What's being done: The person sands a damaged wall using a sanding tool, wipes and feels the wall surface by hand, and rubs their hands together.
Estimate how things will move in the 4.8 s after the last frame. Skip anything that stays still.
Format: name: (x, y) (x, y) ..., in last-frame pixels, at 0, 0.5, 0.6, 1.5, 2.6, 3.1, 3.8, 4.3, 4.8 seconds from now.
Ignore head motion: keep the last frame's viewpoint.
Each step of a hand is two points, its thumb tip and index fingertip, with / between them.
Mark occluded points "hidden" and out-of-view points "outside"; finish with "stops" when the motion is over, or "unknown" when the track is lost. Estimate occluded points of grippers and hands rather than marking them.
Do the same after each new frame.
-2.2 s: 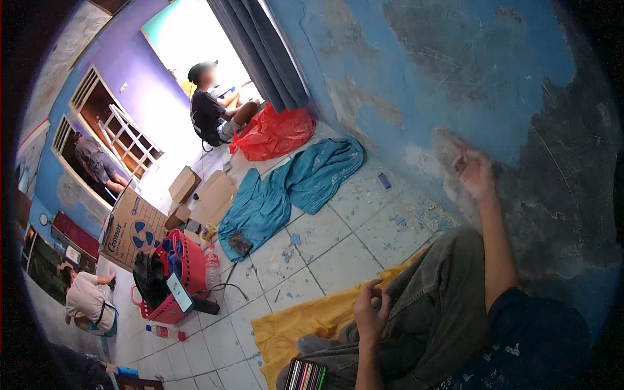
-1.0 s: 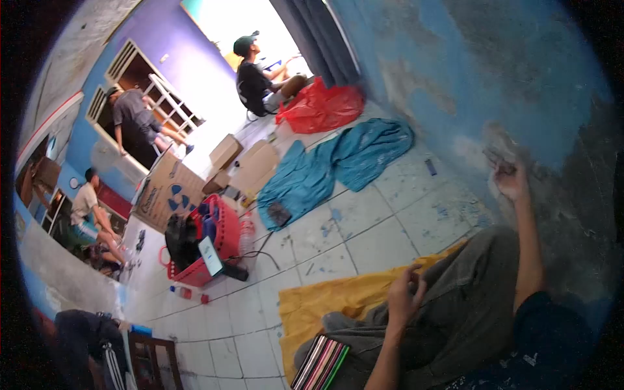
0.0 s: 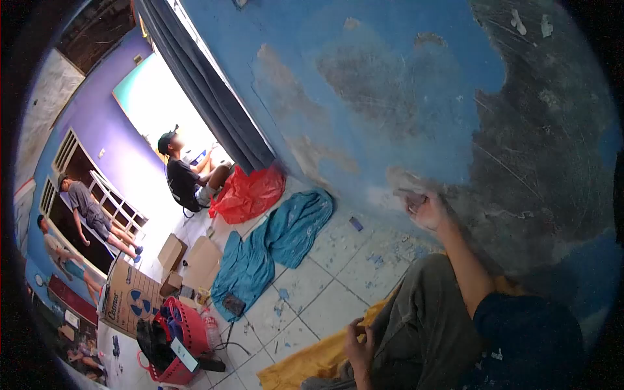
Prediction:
folded gray-brown sandpaper: (410, 196) (412, 198) (414, 198) (416, 199) (415, 198) (414, 194) (413, 195) (420, 166) (411, 193)
right hand: (419, 191)/(414, 191) (420, 191)/(414, 192) (425, 186)/(414, 187) (426, 183)/(416, 184) (424, 186)/(415, 189) (426, 190)/(414, 190) (422, 196)/(411, 193) (424, 186)/(416, 172) (420, 188)/(411, 186)

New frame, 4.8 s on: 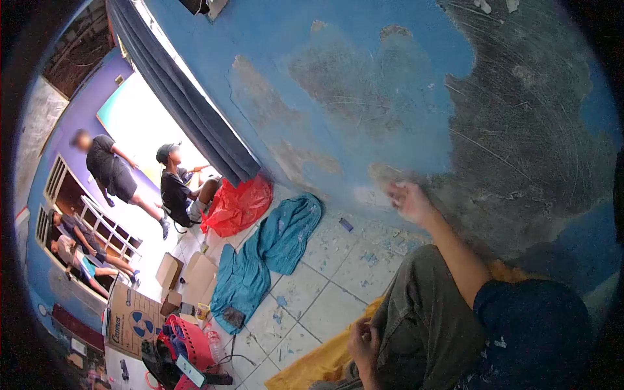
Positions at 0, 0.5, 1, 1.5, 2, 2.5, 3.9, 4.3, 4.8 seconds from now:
folded gray-brown sandpaper: (394, 187) (400, 183) (401, 182) (400, 184) (405, 181) (376, 134) (352, 162) (368, 153) (355, 148)
right hand: (402, 181)/(394, 179) (406, 181)/(396, 181) (405, 183)/(396, 180) (399, 183)/(395, 184) (392, 189)/(401, 192) (366, 144)/(375, 151) (353, 164)/(356, 150) (369, 149)/(377, 138) (365, 151)/(366, 138)

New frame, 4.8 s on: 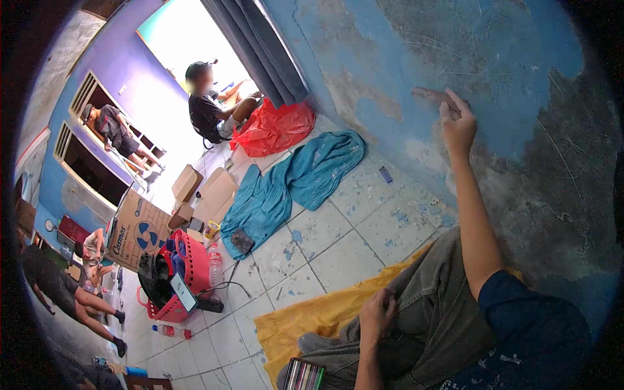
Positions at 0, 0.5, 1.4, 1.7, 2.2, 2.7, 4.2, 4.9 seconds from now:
folded gray-brown sandpaper: (434, 97) (424, 110) (424, 100) (423, 107) (417, 123) (423, 98) (421, 102) (425, 97)
right hand: (444, 104)/(448, 91) (440, 113)/(433, 111) (452, 106)/(435, 101) (455, 110)/(436, 106) (430, 131)/(428, 126) (442, 114)/(439, 109) (447, 118)/(443, 115) (452, 110)/(446, 113)

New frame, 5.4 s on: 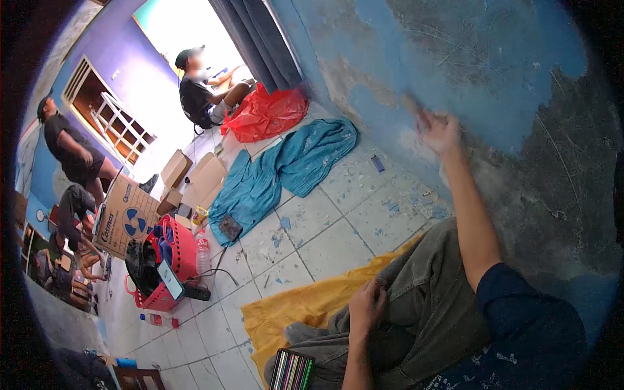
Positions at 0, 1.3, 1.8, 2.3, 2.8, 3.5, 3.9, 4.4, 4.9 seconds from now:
folded gray-brown sandpaper: (414, 108) (508, 152) (524, 177) (516, 181) (489, 164) (494, 177) (493, 161) (377, 263) (360, 268)
left hand: (382, 289)/(380, 284) (380, 290)/(376, 286) (380, 289)/(376, 286) (381, 290)/(376, 286) (381, 290)/(377, 286) (382, 290)/(379, 284) (382, 289)/(377, 285) (385, 288)/(365, 269) (362, 278)/(356, 283)
right hand: (439, 112)/(429, 109) (490, 151)/(509, 137) (528, 183)/(519, 170) (511, 203)/(496, 183) (505, 208)/(496, 176) (501, 213)/(491, 186) (502, 180)/(488, 159) (392, 265)/(374, 254) outside

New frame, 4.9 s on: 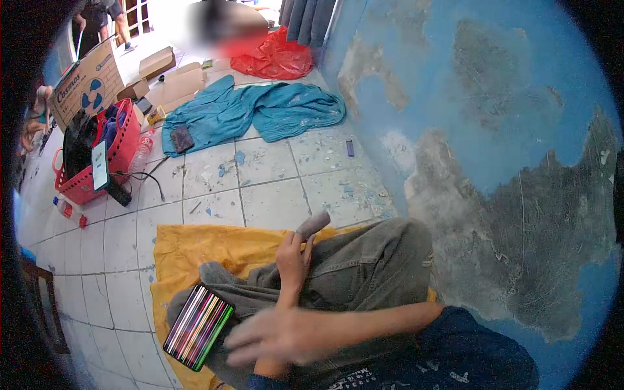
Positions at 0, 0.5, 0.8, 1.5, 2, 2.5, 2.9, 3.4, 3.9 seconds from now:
right hand: (272, 358)/(240, 356) (271, 388)/(256, 384) outside outside outside outside (280, 373)/(259, 379) outside (300, 383)/(268, 379)

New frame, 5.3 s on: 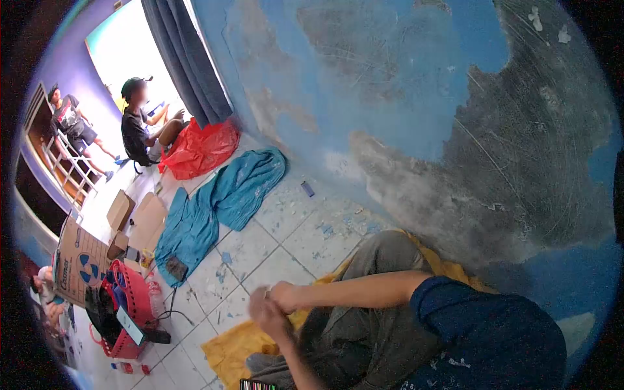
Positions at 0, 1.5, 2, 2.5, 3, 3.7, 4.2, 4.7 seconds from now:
folded gray-brown sandpaper: hidden hidden hidden hidden hidden (262, 315) (260, 301) (253, 303)
left hand: (275, 298)/(265, 290) (251, 313)/(251, 301) (240, 317)/(234, 308) (249, 324)/(242, 306) (254, 314)/(241, 308) (252, 312)/(241, 303) (260, 309)/(240, 301) (249, 312)/(255, 299)
right hand: (277, 310)/(275, 304) (255, 328)/(248, 323) (259, 321)/(258, 329) (260, 336)/(247, 323) (231, 327)/(220, 324) (253, 308)/(253, 310) (256, 308)/(253, 297) (260, 312)/(254, 301)

